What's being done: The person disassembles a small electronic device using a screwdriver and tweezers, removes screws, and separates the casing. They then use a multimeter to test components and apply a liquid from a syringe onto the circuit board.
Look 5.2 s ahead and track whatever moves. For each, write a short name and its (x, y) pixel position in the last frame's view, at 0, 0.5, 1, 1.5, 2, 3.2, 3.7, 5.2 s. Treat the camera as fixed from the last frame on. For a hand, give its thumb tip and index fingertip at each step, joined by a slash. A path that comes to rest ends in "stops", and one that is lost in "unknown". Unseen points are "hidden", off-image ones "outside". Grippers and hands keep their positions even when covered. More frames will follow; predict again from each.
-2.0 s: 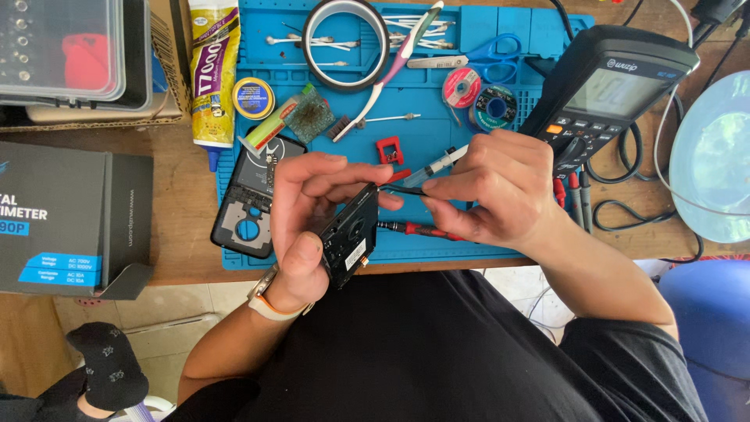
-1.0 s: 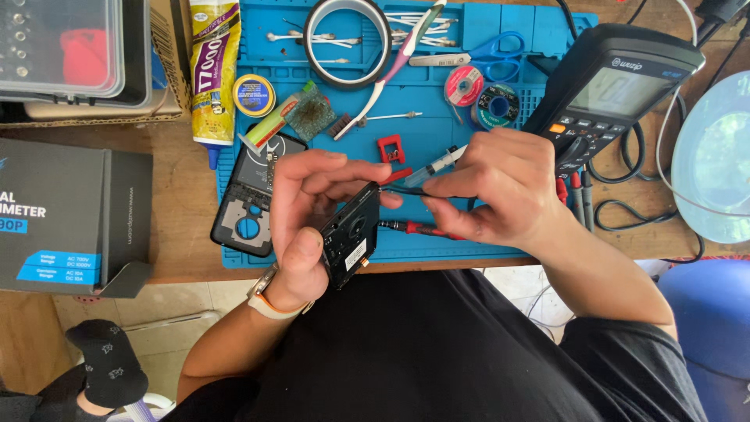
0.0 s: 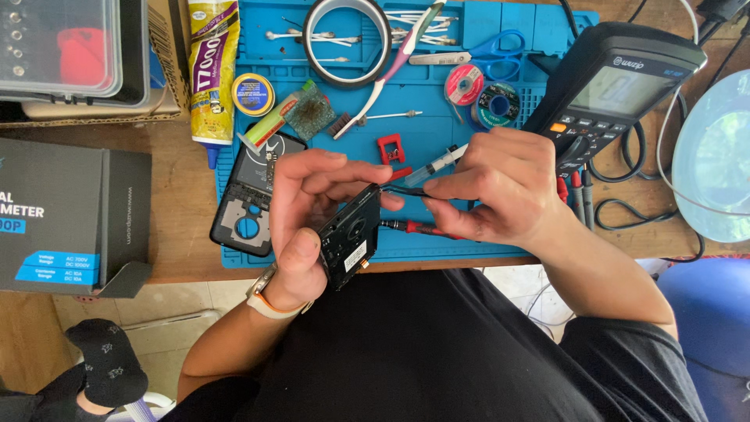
black smartphone body: (350, 236) (350, 235) (335, 225) (331, 221) (330, 221) (306, 229) (318, 232) (344, 223)
black tweezers: (420, 192) (422, 194) (442, 171) (446, 165) (433, 167) hidden (424, 204) (424, 204)
red and black screwdriver: (429, 230) (429, 230) (429, 230) (429, 230) (429, 230) (415, 221) (443, 198) (450, 206)
left hand: (312, 238)/(339, 170) (310, 235)/(339, 167) (290, 226)/(313, 160) (278, 213)/(307, 158) (284, 209)/(315, 155) (238, 185)/(288, 142) (262, 181)/(311, 146) (306, 205)/(343, 166)
right hand: (427, 204)/(431, 187) (427, 204)/(434, 189) (438, 168)/(450, 166) (435, 151)/(446, 162) (425, 161)/(436, 161) (429, 222)/(434, 220) (481, 202)/(518, 164) (493, 229)/(506, 200)

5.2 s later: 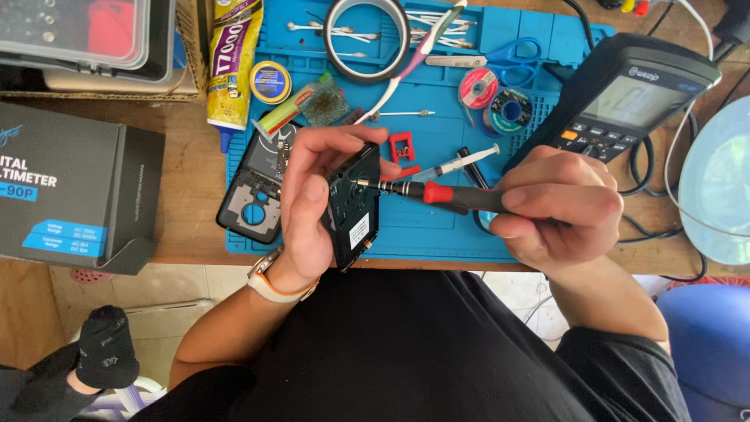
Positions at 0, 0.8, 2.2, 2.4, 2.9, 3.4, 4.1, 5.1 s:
red and black screwdriver: (459, 197) (462, 201) (465, 192) (463, 190) (461, 189) (451, 187) (453, 179) (459, 175)
left hand: (318, 185)/(356, 153) (326, 183)/(358, 150) (323, 169)/(361, 147) (320, 171)/(359, 146) (319, 161)/(361, 143) (310, 155)/(356, 137) (309, 160)/(355, 142) (315, 163)/(355, 138)
right hand: (500, 226)/(514, 198) (523, 256)/(504, 200) (474, 212)/(523, 183) (481, 211)/(506, 197) (480, 200)/(523, 196) (468, 247)/(490, 195) (481, 250)/(477, 171) (473, 192)/(531, 140)

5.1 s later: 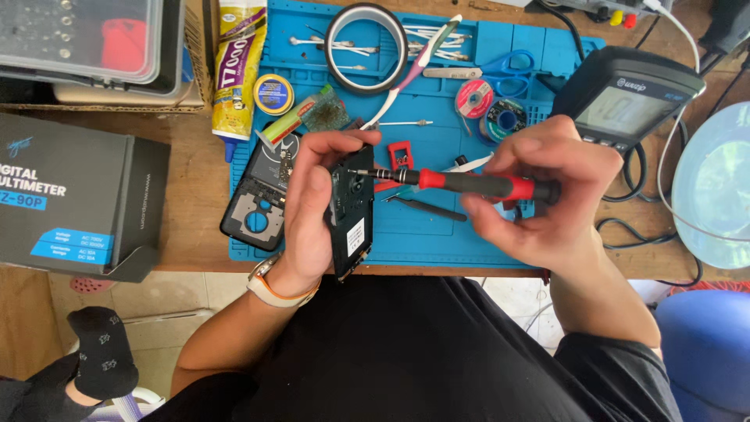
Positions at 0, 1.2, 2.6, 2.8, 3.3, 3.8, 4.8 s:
black tweezers: (429, 207) (429, 207) (423, 207) (421, 207) (419, 211) (420, 210) (434, 224)
red and black screwdriver: (457, 182) (463, 195) (418, 249) stops
left hand: (319, 171)/(357, 148) (316, 173)/(353, 153) (298, 172)/(337, 152) (302, 173)/(341, 153) (310, 176)/(345, 155) stops
right hand: (470, 198)/(525, 148) (493, 205)/(510, 186) (420, 211)/(447, 202) (415, 211)/(453, 202) (415, 215)/(446, 203) (414, 216)/(443, 200) (423, 226)/(432, 226)

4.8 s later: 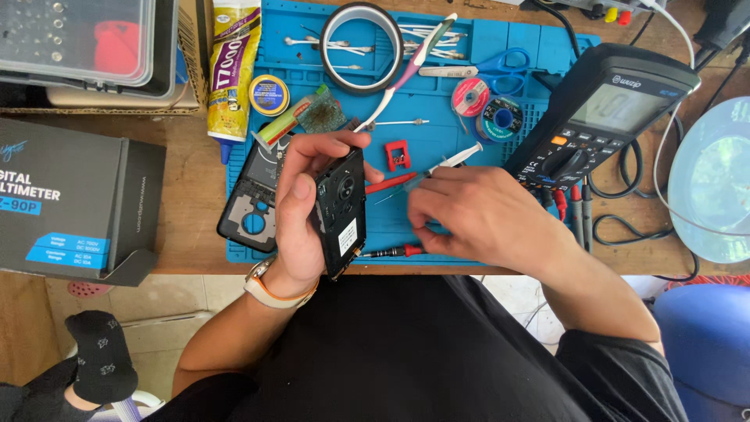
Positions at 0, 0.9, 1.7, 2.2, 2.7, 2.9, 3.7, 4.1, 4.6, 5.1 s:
black smartphone body: (340, 212) (337, 213) (335, 212) (336, 212) (337, 212) (337, 212) (348, 214) (352, 218) (354, 219) (344, 214)
black tweezers: (431, 223) (404, 185) (408, 197) (413, 204) (414, 201) (417, 205) (416, 197) (414, 193) (408, 186) (426, 172)
flat red stick tool: (391, 183) hidden (377, 197) (395, 195) stops
left hand: (308, 179)/(343, 157) (302, 182)/(341, 156) (301, 184)/(339, 158) (302, 183)/(338, 158) (302, 183)/(341, 158) (302, 183)/(341, 158) (319, 183)/(356, 162) (323, 193)/(362, 167) (326, 195)/(366, 168) (312, 193)/(349, 165)
right hand: (420, 225)/(430, 225) (413, 207)/(434, 204) (408, 199)/(413, 190) (408, 207)/(431, 198) (408, 216)/(422, 193) (409, 217)/(430, 196) (430, 207)/(436, 186) (424, 203)/(433, 185) (421, 201)/(430, 178) (434, 184)/(445, 171)

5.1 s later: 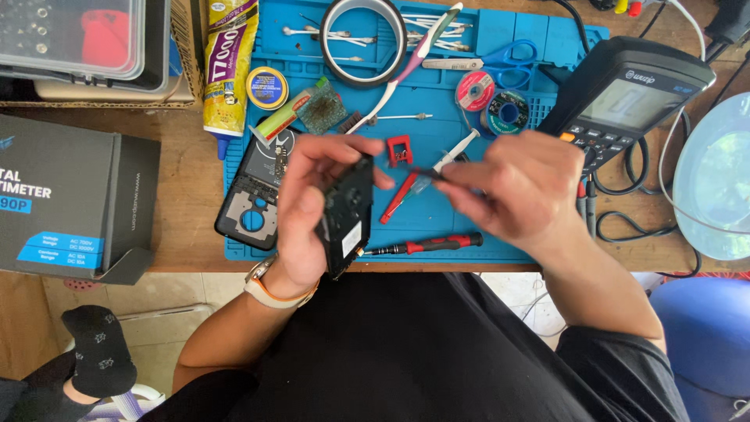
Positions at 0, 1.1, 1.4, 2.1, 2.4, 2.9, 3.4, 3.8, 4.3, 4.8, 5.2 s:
black smartphone body: (347, 216) (330, 208) (330, 208) (335, 213) (334, 212) (334, 208) (339, 207) (345, 207) (351, 207) stops
black tweezers: (436, 176) (424, 215) (421, 218) stops
red and black screwdriver: (422, 245) (422, 245) (422, 245) (421, 246) (438, 231) (461, 193) (447, 200) (450, 200) (463, 202) stops
left hand: (314, 194)/(351, 163) (283, 185)/(319, 151) (284, 186)/(322, 153) (276, 176)/(325, 153) (278, 179)/(327, 150) (299, 185)/(327, 149) (314, 188)/(330, 147) (325, 193)/(333, 147) (338, 201)/(339, 160) stops
right hand: (439, 184)/(450, 170) (422, 222)/(442, 210) (429, 223)/(440, 215) (419, 263)/(435, 232) (440, 239)/(447, 229) (463, 214)/(487, 184) (464, 210)/(492, 184) (478, 210)/(501, 188) (501, 226)/(522, 201) (500, 220)/(536, 198) (482, 224)/(539, 182)

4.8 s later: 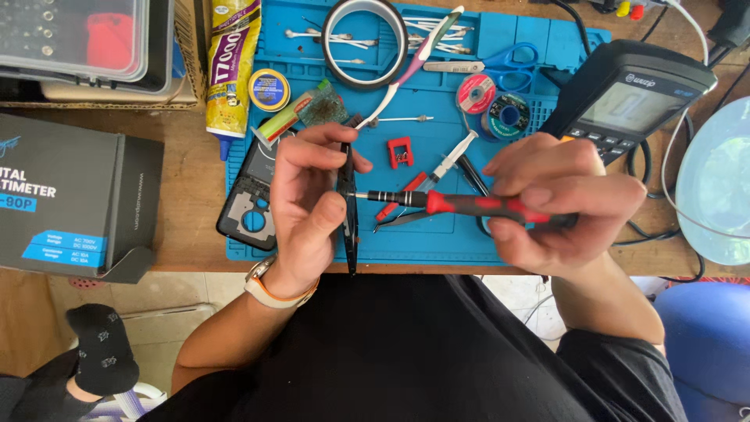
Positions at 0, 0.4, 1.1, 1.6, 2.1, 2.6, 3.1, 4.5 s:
black smartphone body: (348, 207) (350, 208) (347, 208) (345, 207) (344, 208) (344, 207) (344, 221) (344, 223)
red and black screwdriver: (463, 204) (462, 202) (459, 196) (456, 191) (450, 187) (450, 176) (448, 174) (460, 180)
left hand: (335, 202)/(337, 164) (338, 199)/(340, 162) (334, 193)/(340, 159) (328, 191)/(338, 156) (327, 191)/(337, 157) (323, 188)/(334, 154) (327, 179)/(333, 149) (324, 185)/(337, 156)
right hand: (497, 222)/(534, 200) (479, 226)/(537, 184) (479, 262)/(542, 178) (485, 209)/(499, 187) (506, 211)/(522, 150) (481, 188)/(529, 141) (522, 163)/(498, 139) (490, 197)/(506, 173)

